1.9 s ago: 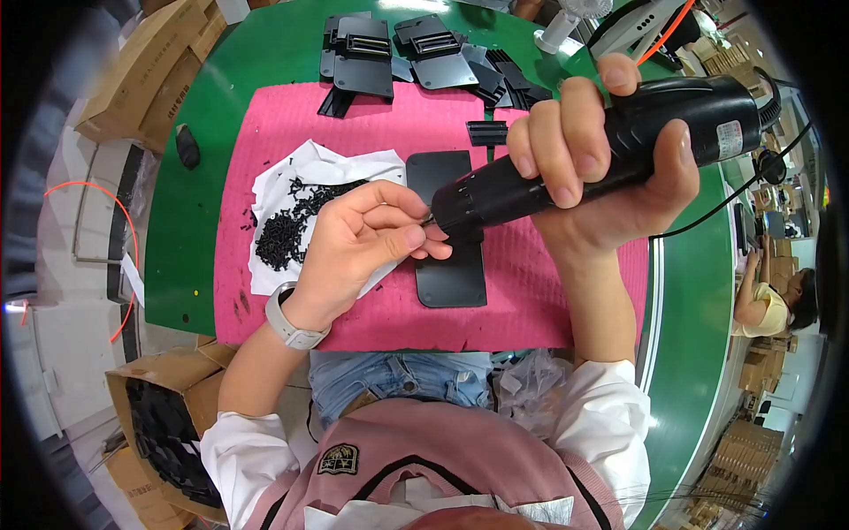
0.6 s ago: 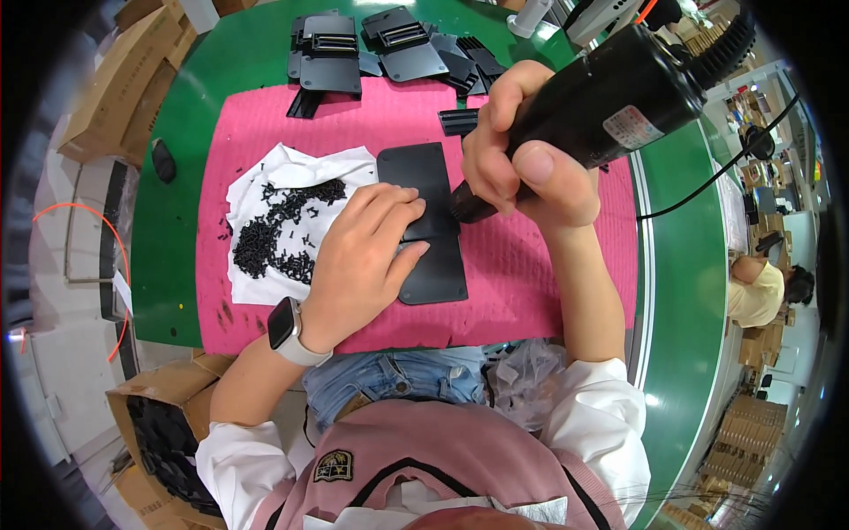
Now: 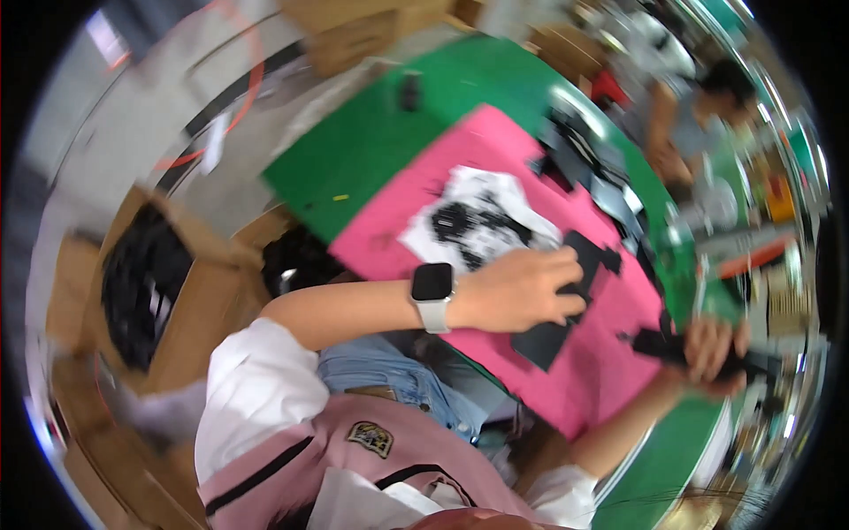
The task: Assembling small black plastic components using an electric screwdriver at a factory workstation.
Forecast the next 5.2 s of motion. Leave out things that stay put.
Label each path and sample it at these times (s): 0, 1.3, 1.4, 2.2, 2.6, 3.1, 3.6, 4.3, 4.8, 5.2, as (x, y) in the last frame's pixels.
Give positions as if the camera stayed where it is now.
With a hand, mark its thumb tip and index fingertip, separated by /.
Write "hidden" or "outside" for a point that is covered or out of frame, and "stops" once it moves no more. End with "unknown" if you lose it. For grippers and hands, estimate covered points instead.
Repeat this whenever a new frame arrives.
black electric screwdriver: (696, 352) (660, 334) (659, 334) (674, 350) (674, 350) (661, 350) (658, 333) (737, 332) (723, 325) (716, 304)
black hinged plastic stand: (568, 143) (568, 143) (568, 143) (590, 252) (584, 294) (587, 301) stops
small black ribbed cover plate: (610, 260) (610, 260) (610, 260) (654, 280) (599, 297) (596, 299) (596, 299) (596, 299) (596, 299) (588, 299)
left hand: (558, 320)/(577, 301) (461, 101)/(458, 92) (510, 115)/(502, 109) (577, 250)/(573, 248) (573, 295)/(567, 291) (499, 232)/(500, 217) (510, 216)/(509, 214) (583, 287)/(582, 285) (586, 313)/(585, 309) (577, 287)/(567, 279)
right hand: (740, 384)/(741, 350) (669, 317)/(675, 322) (666, 316)/(675, 321) (649, 293)/(659, 280) (592, 303)/(601, 295) (694, 326)/(701, 328) (668, 312)/(669, 320) (758, 321)/(758, 289) (744, 307)/(736, 284) (697, 285)/(695, 267)

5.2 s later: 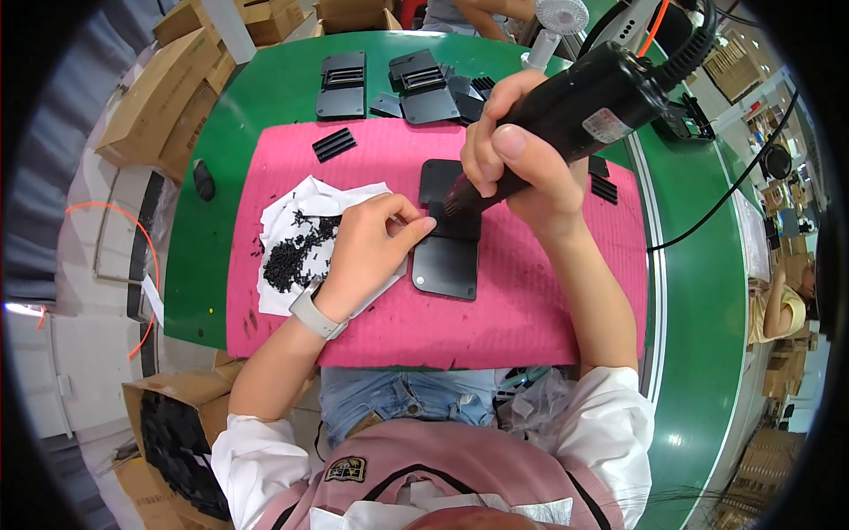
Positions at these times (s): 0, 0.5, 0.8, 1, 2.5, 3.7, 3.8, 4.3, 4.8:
black electric screwdriver: (550, 130) (497, 121) (486, 123) (477, 125) (551, 178) (564, 142) (570, 144) (616, 173) (563, 209)
black hinged plastic stand: (448, 229) (450, 234) (448, 232) (448, 232) (450, 228) (451, 233) (456, 232) (404, 233) (132, 412)
left hand: (427, 225)/(414, 226) (430, 226)/(416, 236) (430, 224)/(415, 233) (429, 227)/(416, 233) (451, 288)/(426, 272) (454, 240)/(460, 201) (460, 241)/(466, 203) (435, 255)/(415, 204) (135, 428)/(137, 427)
right hand: (500, 133)/(491, 110) (433, 136)/(444, 121) (428, 144)/(434, 129) (417, 154)/(430, 133) (569, 120)/(527, 109) (520, 136)/(519, 134) (529, 137)/(523, 137) (690, 141)/(676, 136) (618, 190)/(597, 157)

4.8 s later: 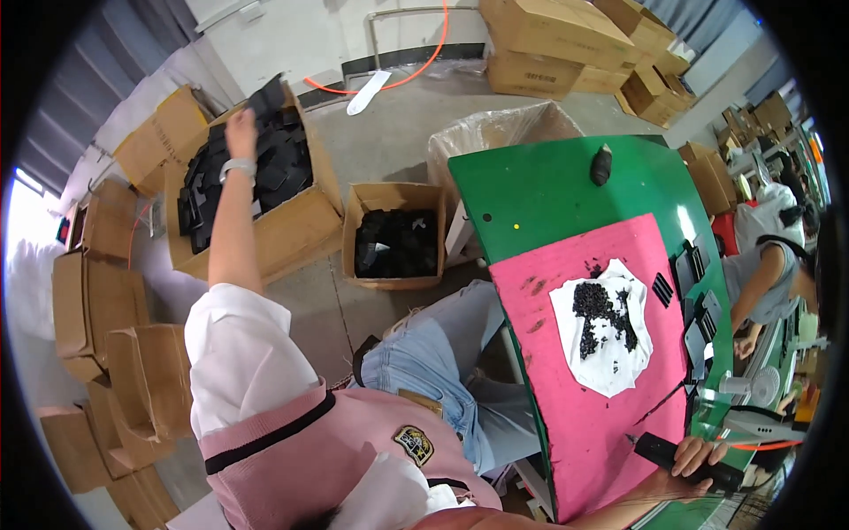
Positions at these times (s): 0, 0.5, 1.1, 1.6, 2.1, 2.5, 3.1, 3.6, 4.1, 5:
black electric screwdriver: (687, 461) (695, 453) (696, 468) (696, 468) (696, 468) (696, 468) (696, 468) (678, 455) (686, 445) (742, 457)
black hinged plastic stand: (703, 334) (703, 334) (702, 316) (706, 323) (704, 329) (663, 393) (651, 391) stops
small black ribbed cover plate: hidden hidden hidden hidden (685, 405) (675, 408) (662, 393) stops
left hand: (249, 108)/(249, 109) (378, 73)/(381, 66) (692, 312)/(686, 283) (693, 338)/(691, 301) (686, 326)/(684, 303) (633, 404)/(634, 394) (620, 401)/(623, 398) (618, 329)/(627, 315) (615, 302)/(616, 297) (665, 398)/(662, 401)
right hand: (709, 478)/(713, 460) (713, 443)/(711, 430) (695, 421)/(715, 423) (696, 361)/(700, 354) (689, 398)/(688, 405) (672, 411)/(680, 397) (658, 396)/(669, 387) (689, 444)/(690, 468) (692, 435)/(691, 437) (753, 479)/(765, 442)

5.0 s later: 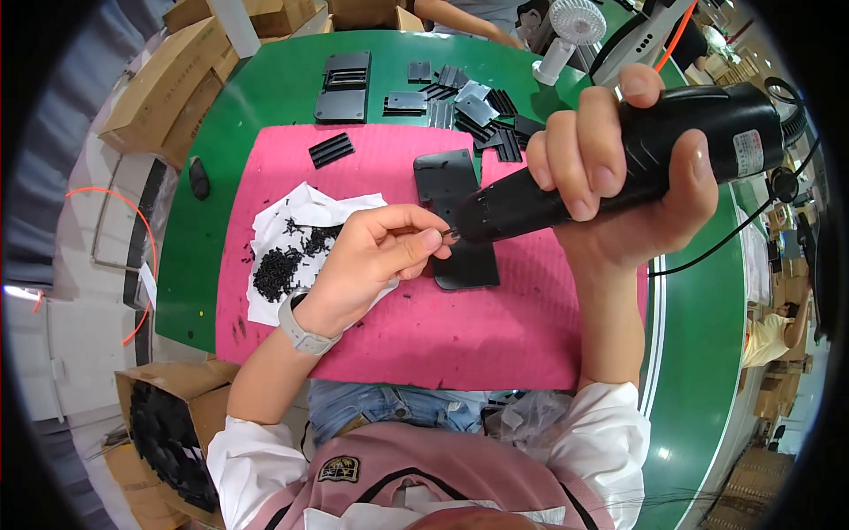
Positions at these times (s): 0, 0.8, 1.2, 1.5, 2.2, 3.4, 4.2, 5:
black electric screwdriver: (617, 166) (601, 131) (592, 139) (584, 143) (607, 157) (535, 147) (501, 135) (437, 181)
left hand: (433, 234)/(446, 231) (424, 228)/(422, 230) (437, 224)/(428, 234) (435, 225)/(427, 237) (428, 217)/(439, 215) (439, 213)/(432, 201) stops
right hand: (715, 152)/(636, 74) (582, 91)/(544, 70) (549, 108)/(527, 97) (528, 116)/(513, 107) (665, 108)/(619, 80) (510, 117)/(492, 98) (463, 114)/(455, 109) (456, 145)/(453, 126)

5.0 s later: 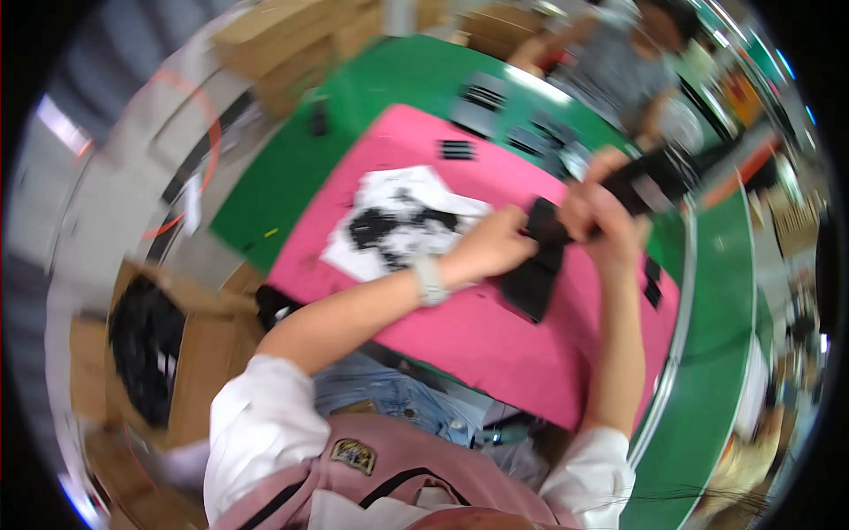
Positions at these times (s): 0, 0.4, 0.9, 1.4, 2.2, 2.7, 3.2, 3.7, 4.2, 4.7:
black electric screwdriver: (624, 196) (681, 273) (641, 284) (679, 297) (679, 294) (666, 273) (716, 289) (763, 284) (758, 265) (754, 259)
black hinged plastic stand: (535, 260) (483, 232) (115, 303) hidden hidden hidden hidden hidden hidden hidden
small black ribbed cover plate: (544, 254) (490, 217) hidden hidden hidden hidden hidden hidden hidden hidden
small black ribbed cover plate: (456, 150) (456, 150) (456, 150) (456, 150) (456, 150) (456, 150) (462, 149) (481, 93) stops
left hand: (531, 246)/(520, 230) (466, 216)/(463, 197) (95, 312)/(101, 316) (165, 225)/(177, 217) (523, 303)/(513, 292) (516, 313)/(508, 292) (459, 161)/(455, 144) (478, 81)/(478, 79) (478, 87)/(483, 85) (485, 87)/(486, 89)
right hand: (594, 187)/(590, 174) (741, 299)/(730, 240) (692, 288)/(673, 234) (730, 332)/(706, 256) (754, 326)/(726, 258) (736, 283)/(701, 230) (770, 307)/(750, 250) (779, 297)/(756, 236) (765, 268)/(737, 211) (764, 254)/(733, 203)

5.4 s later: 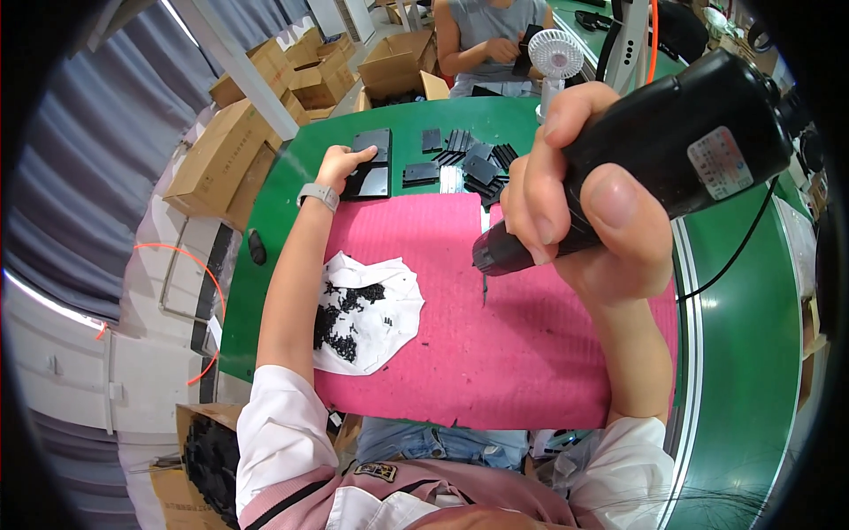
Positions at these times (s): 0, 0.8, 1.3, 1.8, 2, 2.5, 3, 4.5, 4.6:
black electric screwdriver: (624, 170) (541, 187) (508, 194) (493, 192) (489, 190) (478, 222) (463, 246) (496, 233) (482, 192)
black hinged plastic stand: (369, 164) (443, 268) (441, 269) (438, 269) (437, 270) (427, 275) (404, 280) stops
small black ribbed cover plate: (367, 158) (457, 260) (457, 264) (456, 266) (456, 266) (449, 264) (433, 264) stops
left hand: (378, 152)/(363, 158) (464, 251)/(452, 227) (461, 259)/(450, 238) (462, 260)/(449, 241) (463, 260)/(448, 241) (453, 252)/(426, 241) (393, 331)/(388, 319) (420, 309)/(427, 289) (417, 258)/(404, 237)
right hand: (591, 163)/(540, 119) (529, 184)/(478, 144) (506, 198)/(472, 170) (455, 210)/(453, 193) (451, 214)/(449, 195) (453, 236)/(445, 196) (476, 244)/(436, 203) (575, 154)/(492, 147) (504, 139)/(454, 136)

